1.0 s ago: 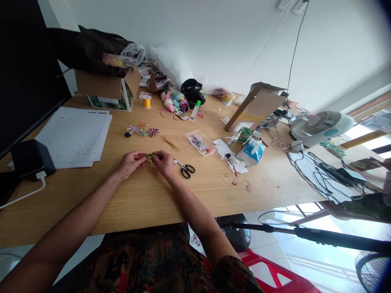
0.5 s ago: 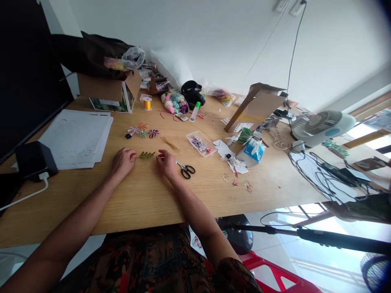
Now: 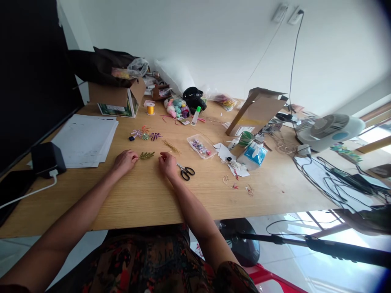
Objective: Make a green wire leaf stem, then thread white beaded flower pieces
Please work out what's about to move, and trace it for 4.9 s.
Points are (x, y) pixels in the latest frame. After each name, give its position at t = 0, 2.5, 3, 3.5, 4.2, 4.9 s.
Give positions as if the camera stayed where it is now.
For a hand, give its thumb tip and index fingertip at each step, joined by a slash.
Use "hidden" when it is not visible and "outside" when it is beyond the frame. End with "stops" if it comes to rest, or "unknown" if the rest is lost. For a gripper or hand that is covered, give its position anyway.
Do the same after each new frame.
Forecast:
green wire leaf stem: (147, 155) (143, 141) stops
printed paper sheets: (84, 140) (84, 140) (84, 140) (84, 140) (76, 136) (86, 131)

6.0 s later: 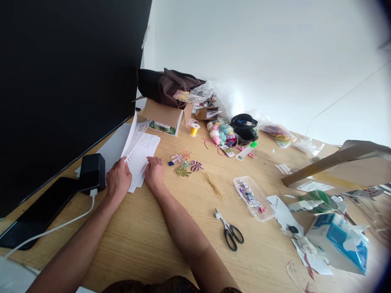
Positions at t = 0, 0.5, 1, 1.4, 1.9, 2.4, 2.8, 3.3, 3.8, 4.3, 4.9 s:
printed paper sheets: (130, 141) (131, 140) (134, 140) (135, 140) (136, 140) (137, 140) (138, 140) (136, 139) (137, 140) (141, 144) (132, 138)
left hand: (126, 165)/(126, 158) (126, 164)/(126, 158) (130, 162)/(128, 158) (128, 164)/(128, 159) (129, 163)/(129, 159) (129, 164)/(130, 159) (131, 164)/(130, 158) (127, 163)/(128, 158) (129, 163)/(129, 158) (133, 169)/(131, 157) (122, 163)/(125, 154)
right hand: (149, 165)/(144, 160) (147, 165)/(144, 161) (138, 170)/(134, 154) (145, 166)/(143, 160) (145, 167)/(144, 160) (145, 168)/(143, 160) (141, 168)/(135, 155) (143, 163)/(146, 154) (139, 164)/(146, 155) (136, 164)/(145, 155) (140, 167)/(138, 164)

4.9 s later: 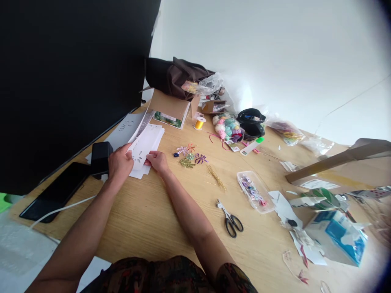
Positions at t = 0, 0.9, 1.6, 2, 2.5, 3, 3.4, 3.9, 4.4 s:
printed paper sheets: (140, 128) (143, 128) (146, 134) (142, 124) (141, 125) stops
left hand: (130, 152)/(133, 144) (133, 152)/(134, 145) (142, 154)/(137, 146) (131, 150)/(132, 145) stops
right hand: (147, 157)/(145, 154) (144, 155)/(141, 152) (148, 156)/(142, 150) (157, 156)/(155, 159) (149, 159)/(149, 160) (133, 173)/(134, 168) (135, 171)/(142, 160) unknown

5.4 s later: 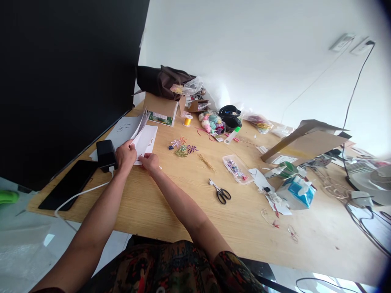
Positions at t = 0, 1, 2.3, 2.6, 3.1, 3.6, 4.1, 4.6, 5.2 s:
printed paper sheets: (139, 125) (140, 126) (134, 141) stops
small white petal piece: hidden (142, 159) hidden (199, 174) (196, 174) (193, 170) stops
left hand: (133, 145)/(133, 141) (134, 145)/(134, 141) (152, 158)/(152, 155) (167, 159)/(166, 157) (194, 172)/(193, 173) (191, 170)/(190, 171) (191, 170)/(190, 172) (193, 169)/(191, 169) (192, 166)/(188, 166)
right hand: (139, 159)/(140, 160) (141, 160)/(141, 155) (179, 185)/(175, 188) (196, 173)/(194, 174) (194, 174)/(190, 172) (210, 168)/(205, 167) (208, 168)/(203, 168) (197, 165)/(195, 169) (189, 170)/(190, 176)

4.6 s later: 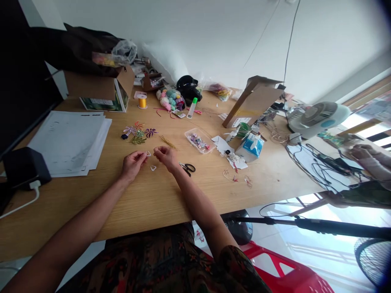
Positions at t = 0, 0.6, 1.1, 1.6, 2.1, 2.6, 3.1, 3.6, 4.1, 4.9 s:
small white petal piece: (148, 154) (145, 153) (143, 153) (148, 154) (140, 153) (131, 146) (136, 147) stops
left hand: (148, 154)/(148, 155) (146, 151)/(144, 153) (144, 150)/(140, 152) (150, 154)/(146, 154) (140, 148)/(137, 150) (135, 147)/(132, 147) (138, 149)/(135, 149) stops
right hand: (154, 148)/(154, 153) (145, 157)/(148, 162) (149, 159)/(147, 159) (150, 153)/(148, 150) (151, 159)/(148, 159) (168, 148)/(165, 149) (180, 146)/(178, 148) (171, 145)/(173, 144) (182, 146)/(179, 147) (177, 140)/(178, 141)

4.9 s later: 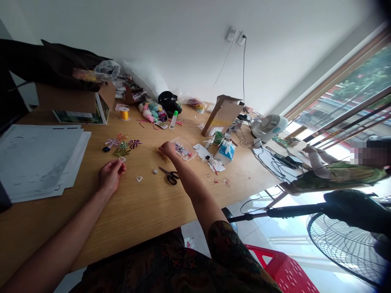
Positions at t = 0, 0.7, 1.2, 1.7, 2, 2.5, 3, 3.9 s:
small white petal piece: (122, 160) (122, 160) (123, 159) (137, 167) stops
thin gold wire strand: hidden (160, 146) (160, 138) (139, 165) stops
left hand: (124, 160)/(121, 163) (124, 161)/(122, 163) (126, 161)/(123, 163) (138, 167)/(136, 167) stops
right hand: (162, 149)/(162, 150) (160, 145)/(160, 147) (161, 133)/(161, 137) (136, 162)/(139, 166) stops

